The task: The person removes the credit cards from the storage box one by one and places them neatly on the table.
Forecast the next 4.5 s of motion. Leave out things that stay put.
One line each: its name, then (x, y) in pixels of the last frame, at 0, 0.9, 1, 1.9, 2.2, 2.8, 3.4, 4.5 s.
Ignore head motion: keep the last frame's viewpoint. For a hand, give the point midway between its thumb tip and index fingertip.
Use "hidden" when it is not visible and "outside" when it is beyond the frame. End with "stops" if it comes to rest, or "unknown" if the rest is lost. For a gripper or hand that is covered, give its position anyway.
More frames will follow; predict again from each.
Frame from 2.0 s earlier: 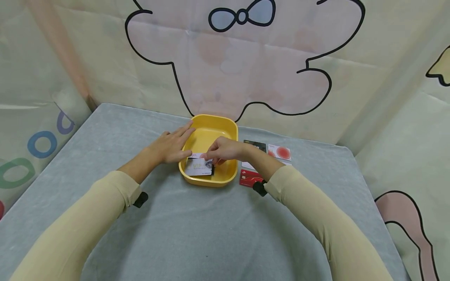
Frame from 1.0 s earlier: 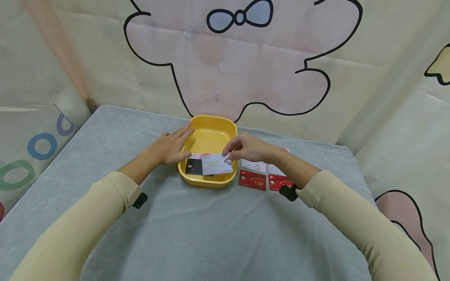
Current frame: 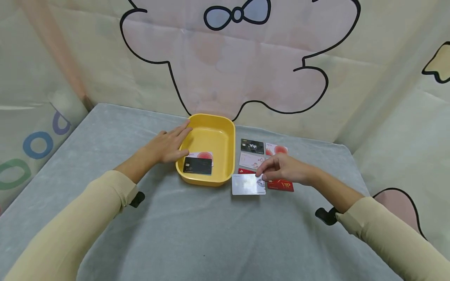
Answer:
white VIP card: (248, 184) (251, 197) stops
right hand: (262, 178) (264, 194) (264, 192) (259, 169) (236, 148) (212, 153) (206, 156) (202, 153)

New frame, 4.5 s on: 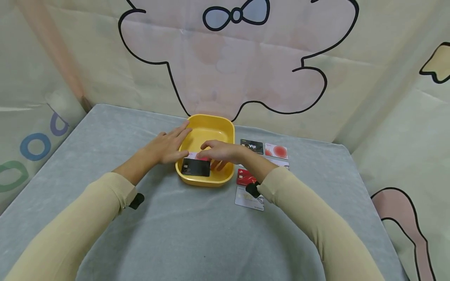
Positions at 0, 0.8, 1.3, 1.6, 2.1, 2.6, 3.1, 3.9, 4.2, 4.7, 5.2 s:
plain black card: (195, 167) (195, 166) (195, 166) (194, 166) (199, 164) (216, 166) (249, 178) (281, 199) (287, 200) (286, 202) (279, 203)
right hand: (201, 154) (202, 152) (204, 158) (204, 158) (210, 156) (226, 158) (260, 169) (289, 191) (295, 192) (294, 197) (288, 187)

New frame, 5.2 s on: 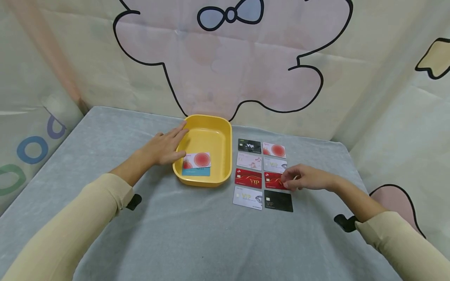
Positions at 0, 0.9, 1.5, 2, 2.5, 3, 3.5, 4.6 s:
right hand: (286, 186) (230, 143) (219, 138) (208, 140) (203, 144) (201, 143) (200, 143) (204, 146)

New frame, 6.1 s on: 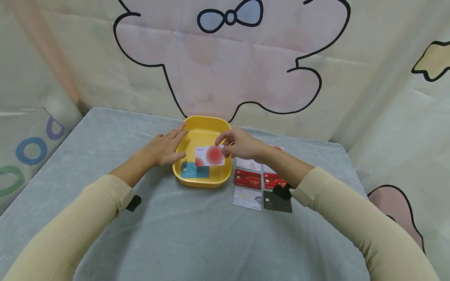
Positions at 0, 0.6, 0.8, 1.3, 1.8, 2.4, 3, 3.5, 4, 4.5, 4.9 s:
pink card with red circles: (210, 156) (224, 181) (229, 186) (239, 206) (246, 214) (247, 220) stops
right hand: (220, 149) (237, 173) (242, 178) (252, 200) (258, 209) (259, 216) (261, 211) (251, 172) (228, 141) (211, 144) (206, 147)

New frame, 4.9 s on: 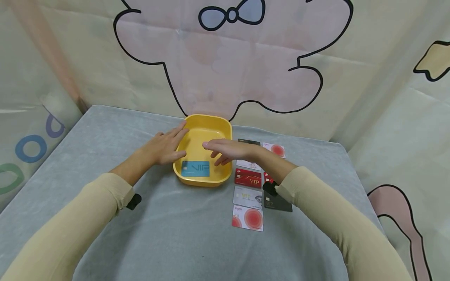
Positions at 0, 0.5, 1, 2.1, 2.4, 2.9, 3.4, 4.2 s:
right hand: (207, 146) (203, 148) (201, 150) (197, 156) (197, 159) (197, 161) (200, 167) (205, 170)

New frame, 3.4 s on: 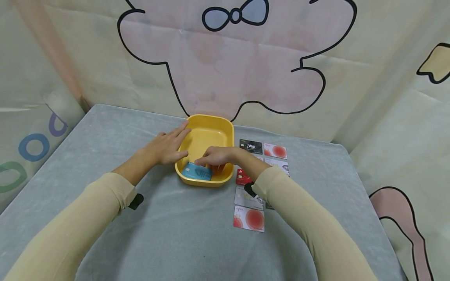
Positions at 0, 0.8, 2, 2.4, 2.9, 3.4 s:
blue VIP card: (198, 172) (201, 172) (241, 171) (259, 183) (279, 209) (284, 223)
right hand: (202, 167) (207, 170) (246, 164) (264, 176) (284, 201) (288, 214)

